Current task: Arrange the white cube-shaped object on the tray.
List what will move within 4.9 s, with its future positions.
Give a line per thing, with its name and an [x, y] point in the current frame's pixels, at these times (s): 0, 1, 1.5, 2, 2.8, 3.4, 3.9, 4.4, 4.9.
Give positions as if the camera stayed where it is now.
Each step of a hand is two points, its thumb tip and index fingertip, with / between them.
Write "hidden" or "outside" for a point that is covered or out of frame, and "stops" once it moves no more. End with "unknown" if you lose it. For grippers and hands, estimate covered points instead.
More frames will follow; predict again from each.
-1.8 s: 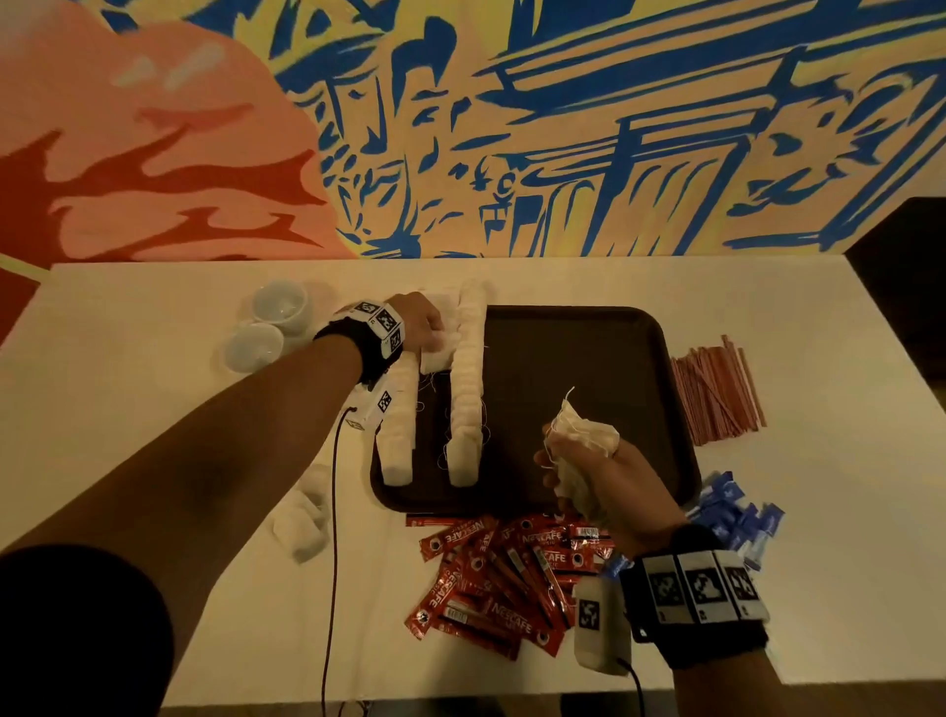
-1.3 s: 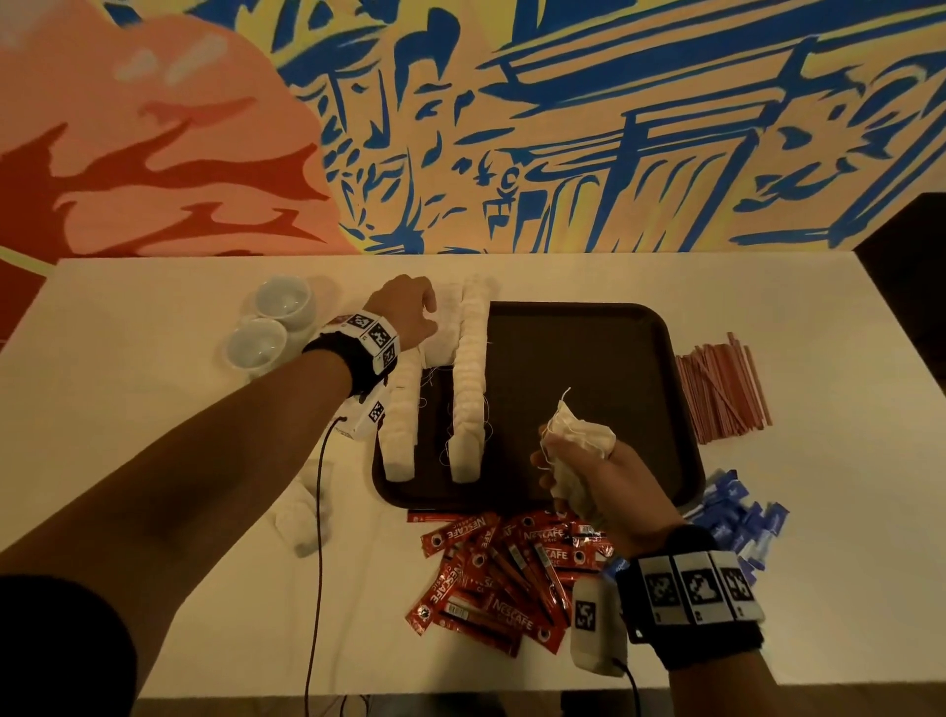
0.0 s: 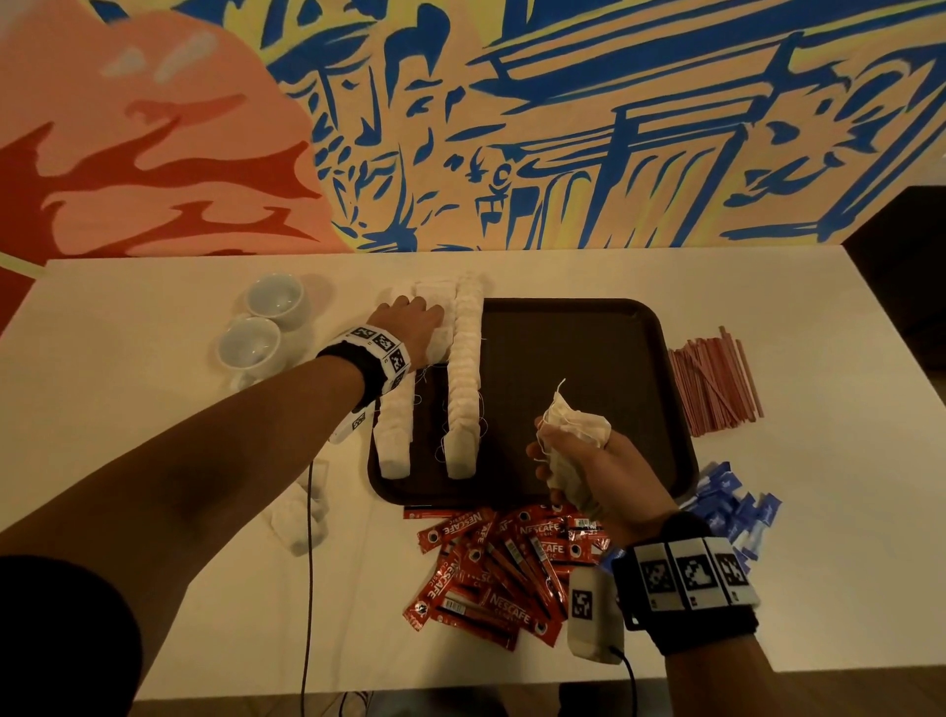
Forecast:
bunch of white tea bags: [572, 441] [577, 450] [583, 459] [593, 510] [676, 509] [579, 596] [558, 588] [572, 568] [584, 501]
white tea bag: hidden hidden hidden hidden [459, 518] [463, 523] [490, 542] [497, 519] [428, 398]
left hand: [432, 357]/[435, 315] [438, 350]/[434, 353] [470, 366]/[465, 353] [569, 551]/[559, 494] [464, 540]/[461, 512] [489, 544]/[487, 505] [494, 520]/[498, 508] [473, 462]/[475, 423] [430, 402]/[422, 396]
right hand: [545, 422]/[534, 423] [556, 421]/[541, 435] [575, 466]/[551, 436] [568, 508]/[544, 496] [673, 480]/[653, 457] [534, 561]/[516, 529] [495, 588]/[486, 567] [512, 560]/[496, 543] [541, 471]/[539, 471]

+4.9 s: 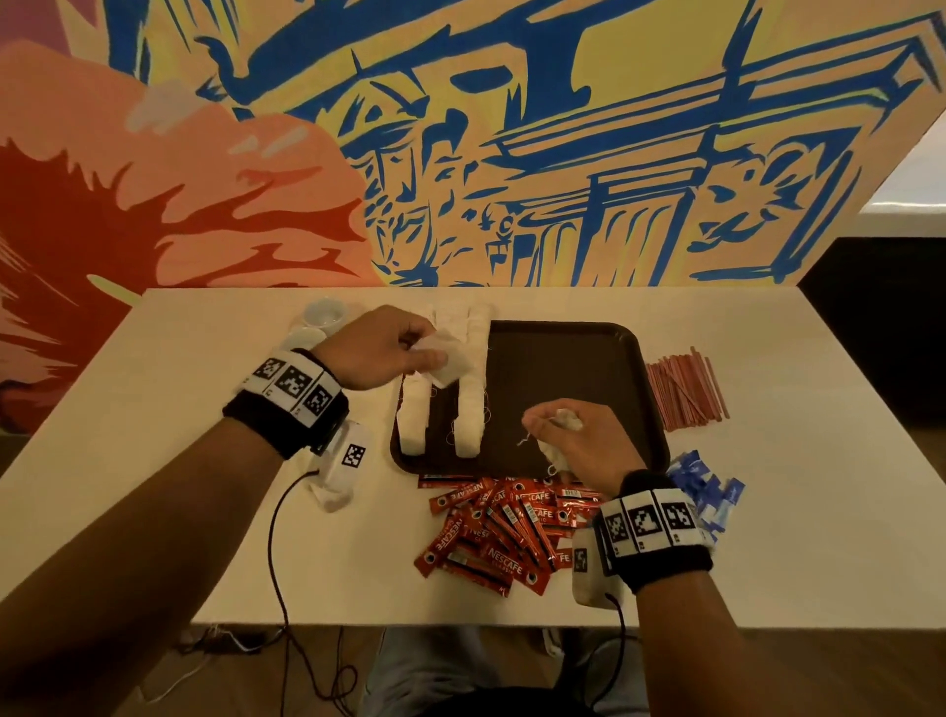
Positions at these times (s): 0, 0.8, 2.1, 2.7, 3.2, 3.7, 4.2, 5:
bunch of white tea bags: [559, 438] [555, 411] [547, 407] [570, 429] [538, 443] [567, 440] [577, 445] [544, 446]
white tea bag: hidden hidden hidden hidden hidden [510, 437] [496, 422] [496, 443]
left hand: [445, 359]/[439, 359] [445, 354]/[442, 344] [452, 369]/[455, 348] [485, 364]/[486, 359] [513, 409]/[504, 438] [490, 406]/[492, 416] [475, 395]/[479, 398] [485, 418]/[493, 419]
right hand: [526, 413]/[525, 416] [535, 389]/[530, 394] [532, 384]/[519, 384] [558, 400]/[553, 402] [523, 411]/[501, 421] [554, 409]/[533, 411] [582, 421]/[553, 403] [504, 442]/[501, 424]

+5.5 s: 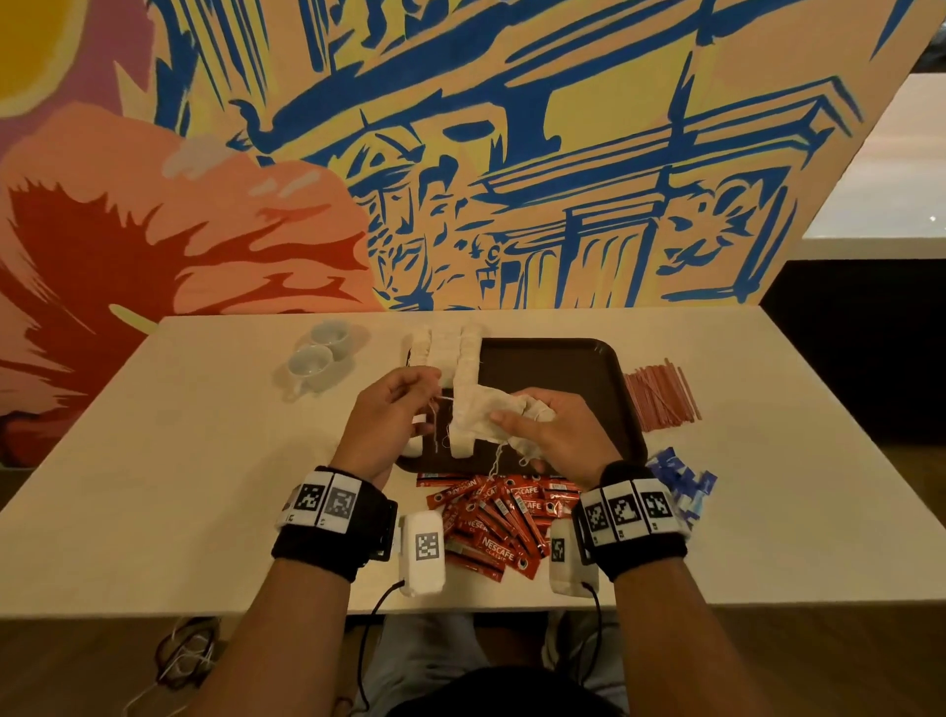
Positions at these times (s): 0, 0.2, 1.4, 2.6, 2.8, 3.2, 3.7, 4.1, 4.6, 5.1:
bunch of white tea bags: [525, 421] [524, 425] [565, 425] [558, 423] [559, 421] [545, 450] [529, 464] [528, 459] [525, 458] [553, 446]
white tea bag: [482, 412] [474, 418] [435, 371] [442, 379] [442, 379] [442, 379] [442, 379] [442, 379] [442, 379] hidden
white tea bag: hidden hidden hidden hidden hidden hidden hidden [495, 444] [483, 436] [429, 364]
left hand: [430, 377]/[441, 375] [455, 398]/[466, 411] [438, 367]/[430, 360] [442, 375]/[442, 365] [452, 350]/[449, 342] [465, 412]/[467, 408] [505, 464]/[508, 470] [480, 441]/[488, 451] [478, 434]/[484, 438] [415, 354]/[412, 354]
right hand: [496, 411]/[498, 414] [493, 415]/[494, 419] [561, 423]/[542, 395] [552, 426]/[531, 400] [547, 414]/[536, 391] [535, 450]/[521, 406] [507, 450]/[498, 425] [510, 442]/[502, 452] [511, 437]/[504, 451] [553, 421]/[538, 441]

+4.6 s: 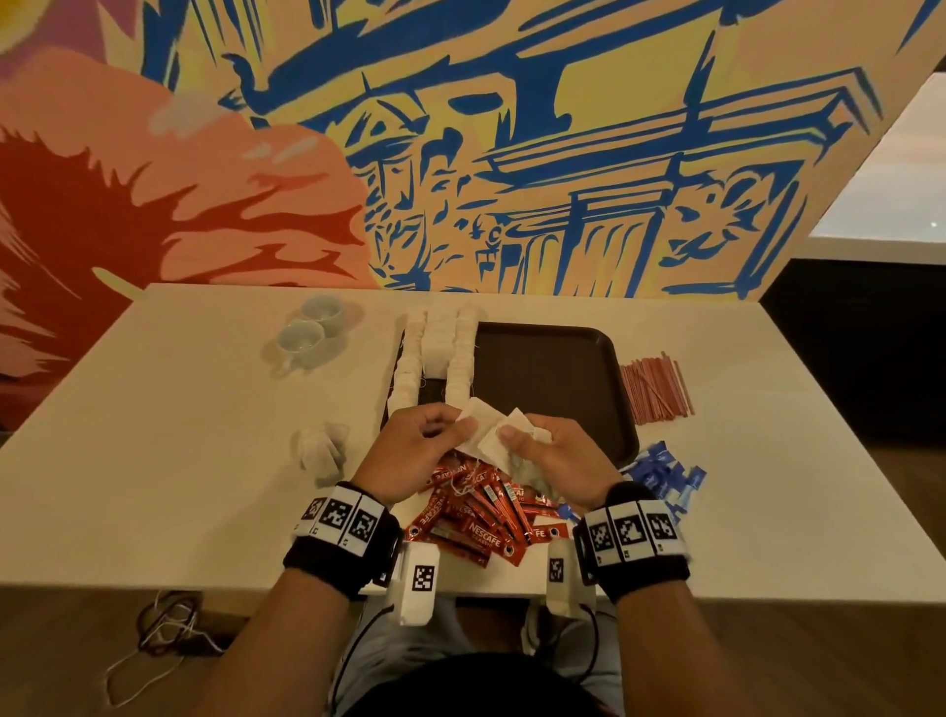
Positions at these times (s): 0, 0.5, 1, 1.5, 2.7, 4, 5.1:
bunch of white tea bags: [517, 446] [546, 436] [548, 425] [540, 418] [517, 430] [542, 463] [552, 429]
white tea bag: [476, 423] [424, 346] [433, 355] [437, 364] hidden hidden hidden
white tea bag: hidden hidden hidden hidden hidden [464, 381] [437, 358]
left hand: [471, 420]/[477, 425] [410, 335]/[407, 335] [431, 344]/[424, 340] [440, 353]/[438, 348] [472, 377]/[477, 376] [452, 381]/[456, 384] [438, 362]/[434, 356]
right hand: [505, 425]/[497, 439] [548, 410]/[532, 429] [550, 399]/[535, 415] [543, 394]/[531, 410] [522, 396]/[501, 420] [528, 432]/[525, 427] [544, 433]/[544, 413]

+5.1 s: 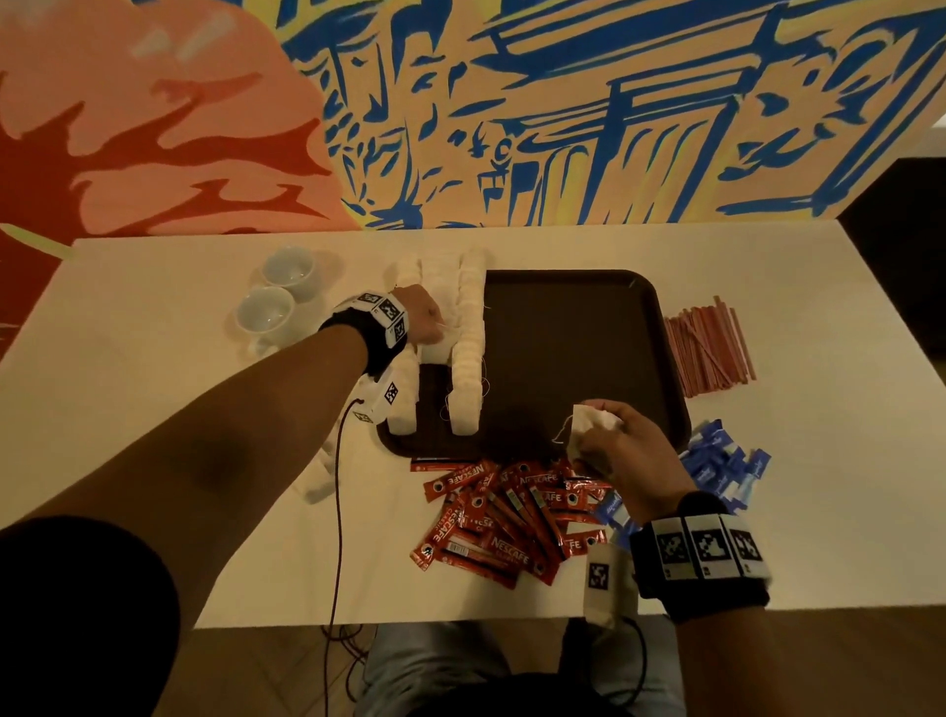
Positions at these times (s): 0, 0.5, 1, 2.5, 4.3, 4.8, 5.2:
bunch of white tea bags: [590, 430] [547, 419] [534, 438] [476, 450] hidden hidden hidden
left hand: [439, 333]/[434, 322] [433, 344]/[428, 345] [503, 409]/[502, 397] [467, 448]/[472, 441] unknown
right hand: [581, 438]/[578, 408] [548, 437]/[544, 406] [541, 441]/[528, 424] [487, 457]/[483, 443] unknown

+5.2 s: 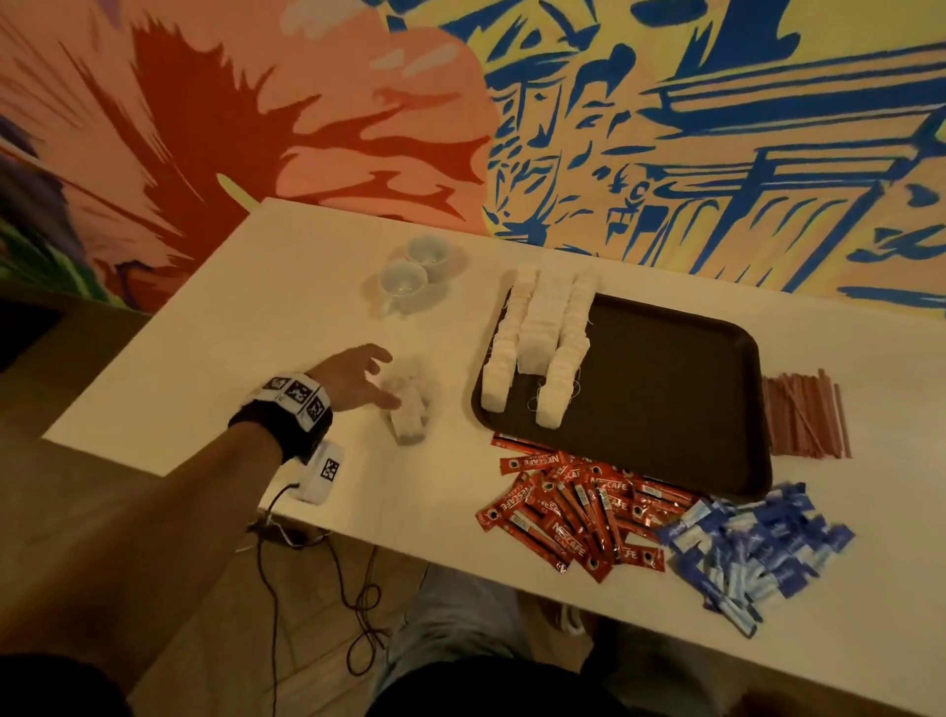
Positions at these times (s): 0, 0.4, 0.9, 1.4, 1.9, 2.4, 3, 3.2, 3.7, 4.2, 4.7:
small pile of white tea bags: [406, 408] [410, 403] [438, 424] [545, 427] [633, 483] [641, 513] [638, 510] [663, 476] [679, 460] [678, 451] [597, 423]
white tea bag: hidden hidden hidden hidden hidden hidden [582, 426] [562, 377] [545, 421] stops

